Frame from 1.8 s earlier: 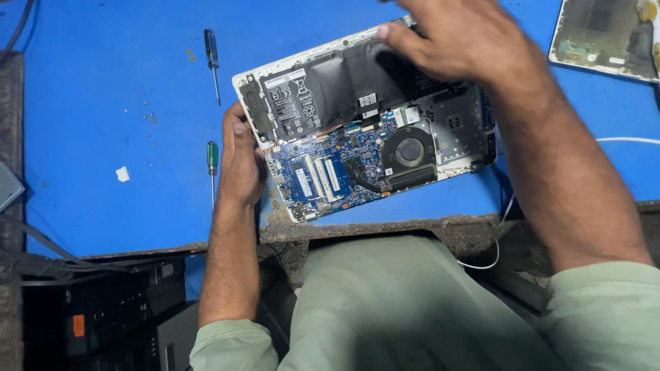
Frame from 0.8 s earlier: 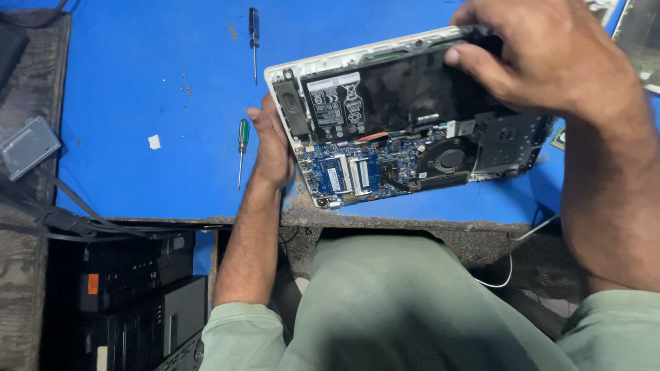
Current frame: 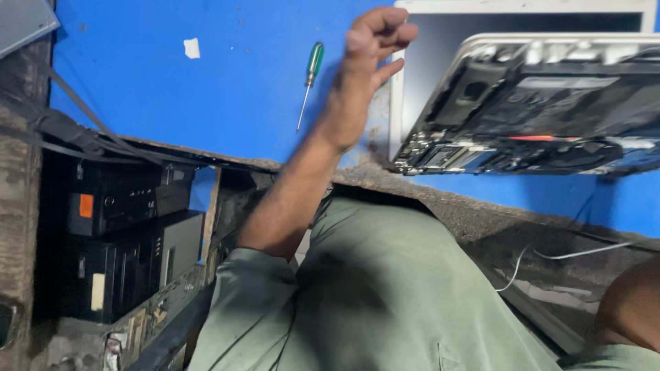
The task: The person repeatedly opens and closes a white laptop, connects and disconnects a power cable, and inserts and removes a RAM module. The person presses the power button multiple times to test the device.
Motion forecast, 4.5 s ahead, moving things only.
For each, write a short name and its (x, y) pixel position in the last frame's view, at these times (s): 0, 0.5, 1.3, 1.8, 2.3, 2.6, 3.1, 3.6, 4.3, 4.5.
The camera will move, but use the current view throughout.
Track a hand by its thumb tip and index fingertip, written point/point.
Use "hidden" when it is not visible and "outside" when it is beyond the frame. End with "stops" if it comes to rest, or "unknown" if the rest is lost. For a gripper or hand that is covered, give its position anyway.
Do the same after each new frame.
white Acer laptop: (516, 97) (521, 95) (541, 83) (541, 83) (541, 83) (541, 83) (541, 83) (537, 90) (533, 96) (537, 104)
beige power plug cable: hidden hidden hidden (387, 244) (356, 222) (338, 205) (369, 163) (372, 161) (371, 164) (378, 168)
left hand: (349, 47)/(395, 18) (266, 207)/(276, 202) (339, 186)/(335, 186) (433, 310)/(428, 304) (350, 232)/(354, 218) (341, 210)/(343, 199) (367, 169)/(362, 156) (372, 168)/(366, 157) (376, 172)/(370, 163) (377, 175)/(363, 148)

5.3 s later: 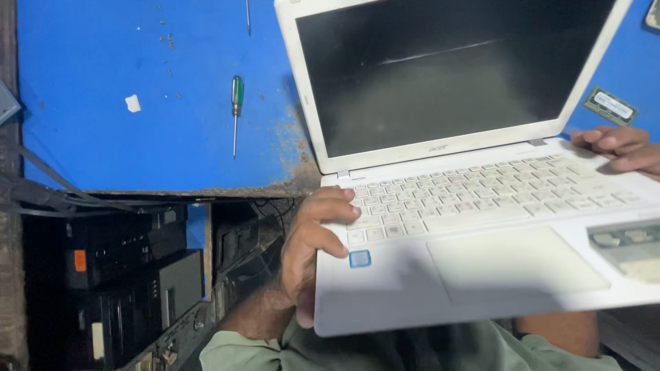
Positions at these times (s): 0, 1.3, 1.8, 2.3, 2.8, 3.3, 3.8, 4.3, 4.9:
white Acer laptop: (469, 175) (463, 181) (469, 177) (456, 176) (444, 180) (450, 181) (448, 174) (449, 147) (447, 147)
left hand: (305, 324)/(342, 243) (394, 255)/(424, 164) (444, 183)/(468, 108) (424, 151)/(430, 46) unknown
right hand: (622, 191)/(619, 179) (600, 275)/(609, 233) (591, 304)/(613, 247) (592, 337)/(580, 310) (595, 332)/(570, 304) (602, 165)/(543, 129) (469, 234)/(431, 200) (395, 230)/(388, 194) (393, 242)/(388, 194)

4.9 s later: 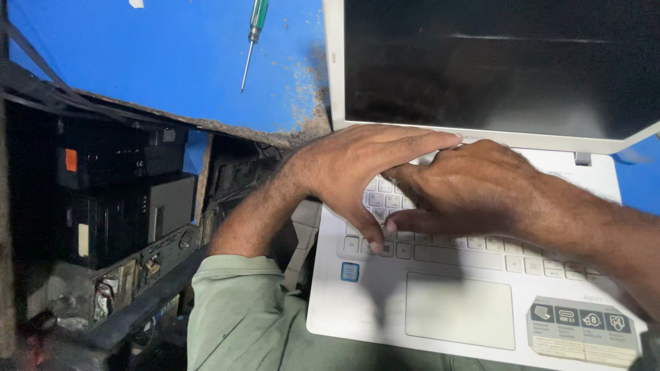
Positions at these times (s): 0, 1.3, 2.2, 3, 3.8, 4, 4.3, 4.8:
white Acer laptop: (485, 139) (472, 173) (469, 170) stops
left hand: (375, 255)/(452, 138) (358, 156)/(341, 115) (393, 227)/(429, 159) (394, 226)/(426, 157) (401, 204)/(420, 143) (366, 153)/(369, 137) (354, 153)/(356, 150) (358, 153)/(355, 154)
right hand: (398, 230)/(404, 176) (631, 148)/(624, 119) (614, 147)/(597, 127) (611, 145)/(594, 133) (591, 145)/(589, 154) (593, 150)/(593, 161) (591, 149)/(593, 159) (591, 150)/(592, 153)

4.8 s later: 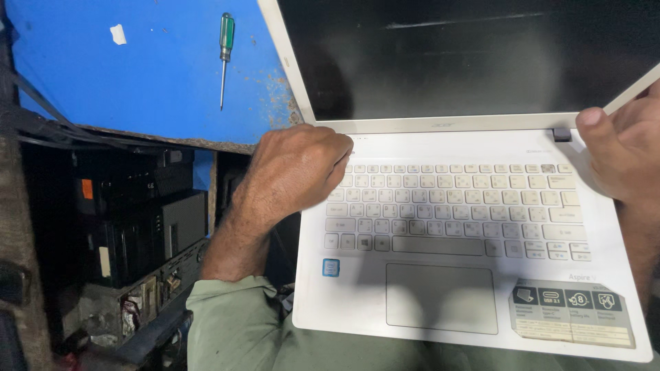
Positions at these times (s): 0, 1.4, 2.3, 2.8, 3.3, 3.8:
white Acer laptop: (449, 160) (449, 162) (444, 161) (474, 158) (473, 124) (506, 95)
left hand: (338, 154)/(336, 155) (333, 156)/(342, 149) (279, 302)/(319, 204) (323, 217)/(330, 184) (236, 141)/(288, 120) (272, 85)/(316, 77)
right hand: (582, 128)/(588, 130) (587, 129)/(606, 96) outside outside outside outside

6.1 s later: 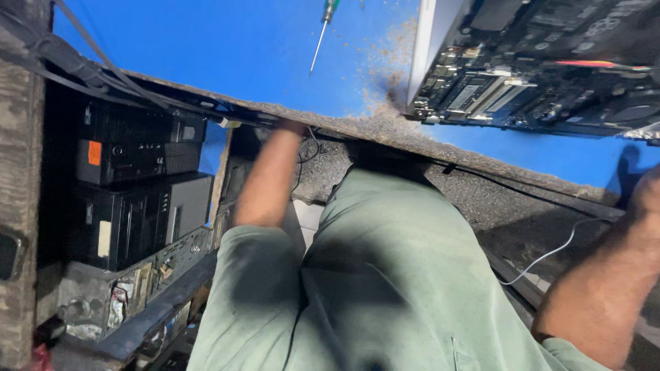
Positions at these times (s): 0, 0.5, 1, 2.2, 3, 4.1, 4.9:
white Acer laptop: hidden (558, 60) (556, 60) (559, 63) (561, 58) (568, 54) (587, 58)
black power plug cable: hidden hidden (352, 169) (362, 164) (380, 161) (396, 122) (405, 113)
left hand: (314, 55)/(319, 51) (364, 98)/(362, 89) (360, 179)/(343, 172) (360, 188)/(362, 164) (375, 163)/(384, 168) (399, 128)/(395, 126) (401, 126)/(383, 125)

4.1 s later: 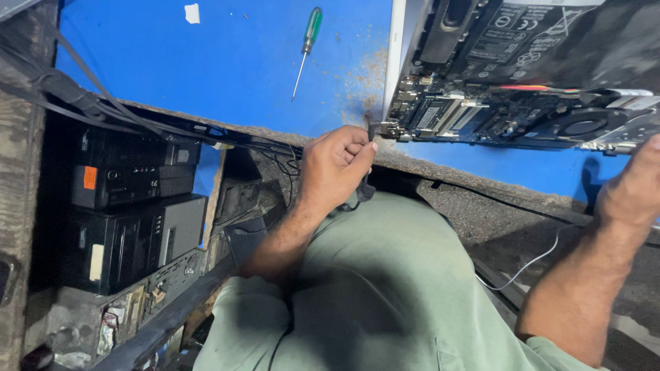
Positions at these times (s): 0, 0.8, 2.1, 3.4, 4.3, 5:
white Acer laptop: (531, 70) (546, 74) (607, 112) (537, 156) (538, 165) (530, 165)
left hand: (374, 145)/(370, 143) (375, 143)/(358, 143) (444, 191)/(468, 136) (441, 190)/(451, 119) (467, 201)/(459, 122) (471, 207)/(486, 124)
right hand: (657, 143)/(626, 124) (656, 153)/outside outside (625, 237)/outside (629, 249)/outside (641, 225)/(655, 195)

